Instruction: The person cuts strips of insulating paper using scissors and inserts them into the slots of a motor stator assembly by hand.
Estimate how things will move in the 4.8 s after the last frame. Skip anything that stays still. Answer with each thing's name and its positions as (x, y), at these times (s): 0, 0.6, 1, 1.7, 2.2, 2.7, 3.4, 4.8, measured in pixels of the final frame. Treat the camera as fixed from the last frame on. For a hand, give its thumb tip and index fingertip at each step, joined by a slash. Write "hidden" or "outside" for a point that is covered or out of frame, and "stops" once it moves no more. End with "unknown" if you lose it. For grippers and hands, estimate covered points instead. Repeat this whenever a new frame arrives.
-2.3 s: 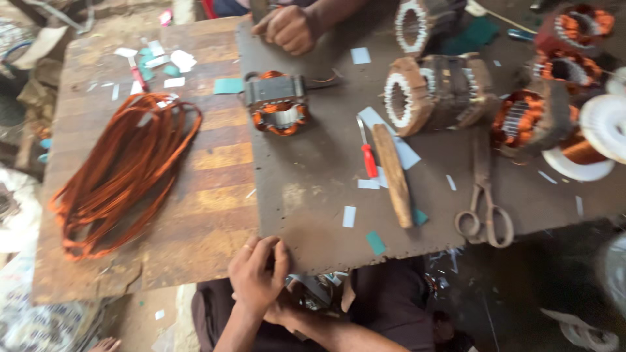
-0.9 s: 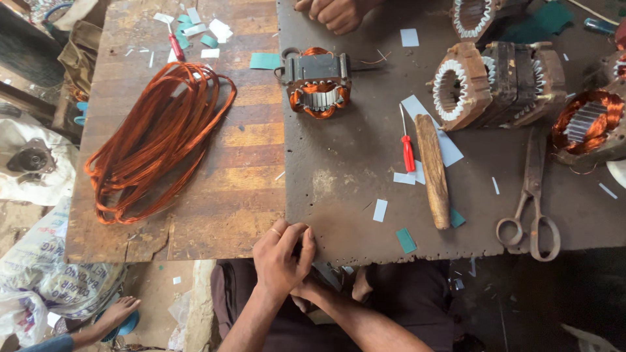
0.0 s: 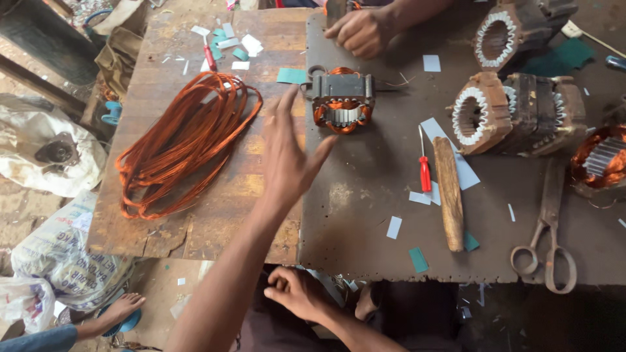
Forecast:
small dark stator with copper windings: (342, 98) (348, 125) (336, 206) (332, 212) (343, 221) (344, 220) (342, 222) hidden
left hand: (331, 141)/(290, 87) (338, 145)/(325, 98) (331, 231)/(316, 189) (344, 246)/(307, 188) (356, 225)/(330, 185) (356, 227)/(335, 192) (346, 228)/(324, 190) outside
right hand: (269, 295)/(275, 286) (295, 307)/(301, 295) (294, 312)/(292, 292) (294, 311)/(299, 295) (293, 313)/(298, 295) outside/(327, 337) (381, 259)/(396, 213) outside

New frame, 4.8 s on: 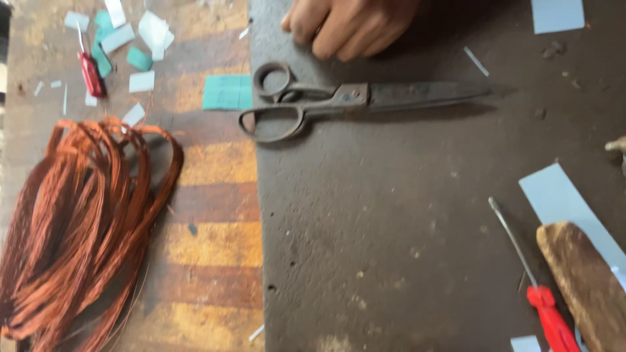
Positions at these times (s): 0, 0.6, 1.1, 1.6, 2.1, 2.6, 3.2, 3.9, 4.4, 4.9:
long white insulating paper strip: hidden hidden (330, 305) (427, 243) (379, 171) (387, 162) (386, 159) (399, 150) (396, 139) (397, 144)
large rusty scissors: (563, 154) (563, 154) (563, 154) (563, 154) (563, 154) (563, 154) (563, 154) (540, 254) (423, 297) (417, 296)
left hand: (184, 334)/(175, 315) (209, 324)/(206, 308) (279, 253)/(269, 211) (374, 316)/(380, 289) (373, 262)/(375, 240) (386, 252)/(390, 219) (392, 243)/(392, 208) (405, 231)/(406, 206) (404, 226)/(403, 192) (403, 231)/(406, 197)
right hand: (303, 338)/(301, 330) (323, 325)/(321, 322) (348, 317)/(346, 316) (444, 288)/(436, 284) (439, 168)/(448, 134) (414, 233)/(413, 231) (482, 221)/(485, 218) (491, 258)/(488, 256) (397, 330)/(387, 316) (380, 325)/(387, 320)

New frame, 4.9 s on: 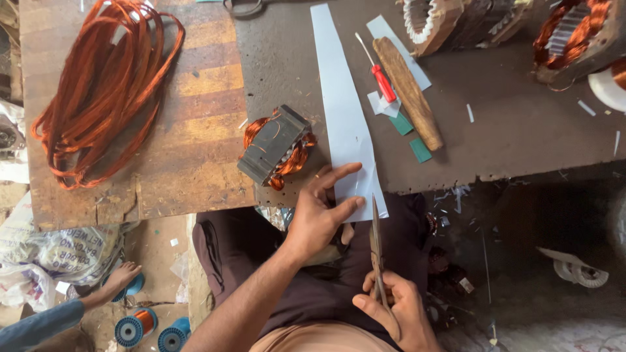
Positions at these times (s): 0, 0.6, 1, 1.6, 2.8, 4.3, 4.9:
long white insulating paper strip: (344, 115) (344, 114) (344, 110) (349, 119) (354, 150) (355, 161) (356, 168)
large rusty scissors: (378, 262) (377, 257) (380, 255) (388, 247) (392, 245) (392, 250) (392, 242)
left hand: (361, 202)/(361, 167) (362, 201)/(361, 165) (362, 201)/(361, 165) (368, 205)/(362, 167) (369, 203)/(362, 157) (369, 217)/(359, 164) (370, 226)/(362, 173)
right hand: (356, 297)/(366, 291) (357, 298)/(368, 294) (358, 296)/(370, 297) (357, 289)/(371, 290) (359, 286)/(370, 287) (358, 293)/(365, 293) (358, 284)/(372, 283)

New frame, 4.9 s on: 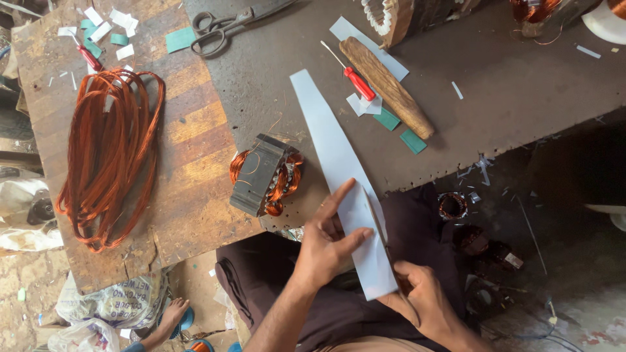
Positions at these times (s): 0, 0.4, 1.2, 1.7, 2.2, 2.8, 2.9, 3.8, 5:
small dark stator with copper windings: (264, 176) (264, 176) (264, 176) (264, 176) (264, 176) (264, 176) (264, 176) (264, 176) (260, 190)
long white insulating paper strip: (344, 179) (349, 189) (354, 218) (359, 228) (357, 234) (347, 234) (344, 235) (117, 66) (210, 93)
large rusty scissors: (386, 252) (391, 257) (386, 248) (391, 246) (385, 240) (396, 240) (408, 242) (409, 218) (389, 99)
left hand: (370, 235)/(352, 181) (373, 245)/(359, 193) (365, 239)/(350, 186) (372, 246)/(361, 198) (367, 244)/(350, 185) (359, 247)/(343, 187) (355, 245)/(340, 186) (277, 166)/(185, 88) (253, 164)/(229, 108)
right hand: (375, 292)/(390, 288) (388, 296)/(393, 290) (385, 284)/(386, 284) (380, 280)/(378, 273) (376, 280)/(375, 269) (387, 278)/(381, 271) (394, 281)/(383, 268) (370, 247)/(371, 224) (360, 140)/(365, 126)

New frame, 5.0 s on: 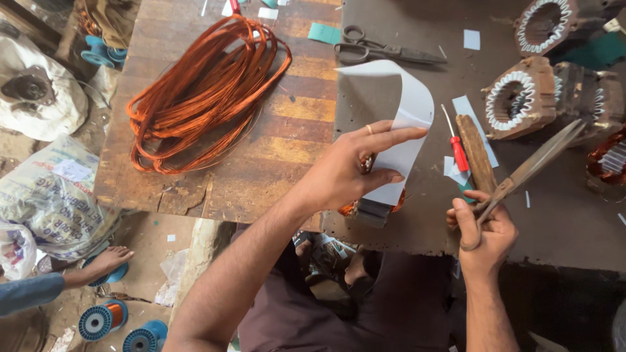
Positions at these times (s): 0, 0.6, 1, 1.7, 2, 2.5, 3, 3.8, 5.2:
small dark stator with copper windings: (374, 203) (374, 204) (374, 205) (379, 209) (371, 184) stops
long white insulating paper strip: (413, 110) (412, 114) (413, 111) (419, 113) (554, 126) (424, 187) (448, 157) (450, 157) (449, 167)
large rusty scissors: (507, 186) (511, 191) (513, 194) (518, 198) (505, 226) (511, 235) (433, 299) (429, 293) (429, 287)
left hand: (400, 182)/(426, 130) (401, 178)/(424, 127) (401, 179)/(423, 128) (406, 180)/(432, 131) (477, 239)/(518, 190) (432, 269)/(435, 232) (454, 245)/(460, 195) (447, 241)/(454, 194) (447, 255)/(451, 207)
right hand: (459, 204)/(466, 194) (463, 203)/(470, 195) (465, 204)/(469, 198) (469, 206)/(475, 198) (504, 215)/(490, 203) (466, 253)/(466, 253) (411, 341)/(414, 331) (408, 334)/(416, 331) (410, 316)/(415, 319)

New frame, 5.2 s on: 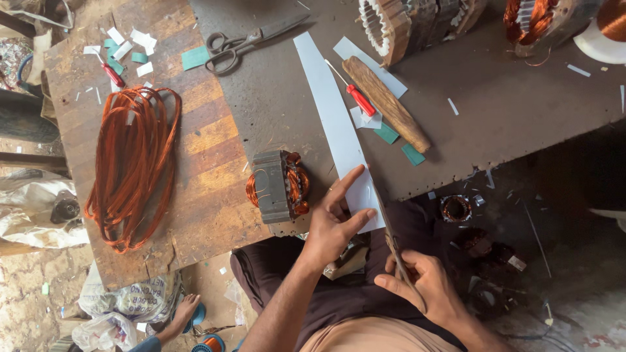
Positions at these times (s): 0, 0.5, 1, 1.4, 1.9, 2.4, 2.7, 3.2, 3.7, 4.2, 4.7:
long white insulating paper strip: (339, 132) (341, 141) (344, 148) (347, 155) (356, 179) (356, 178) (358, 185) (360, 197) (368, 211) stops
large rusty scissors: (392, 242) (391, 245) (390, 247) (392, 256) (394, 243) (389, 243) (389, 238) (385, 227) (392, 240) (395, 251) (394, 249)
left hand: (374, 215)/(363, 167) (375, 228)/(364, 175) (374, 238)/(364, 181) (375, 239)/(366, 185) (375, 235)/(363, 181) (377, 234)/(363, 183) (381, 241)/(366, 186) (374, 213)/(355, 162) (380, 229)/(366, 175) (384, 237)/(369, 179) (379, 229)/(367, 174)
right hand: (380, 279)/(391, 278) (376, 277)/(388, 275) (371, 276)/(384, 275) (370, 280)/(383, 281) (382, 288)/(389, 278) (380, 286)/(393, 280) (389, 272)/(386, 266) (384, 279)/(390, 273) (384, 273)/(386, 270) (384, 266)/(383, 263) (385, 271)/(384, 260)

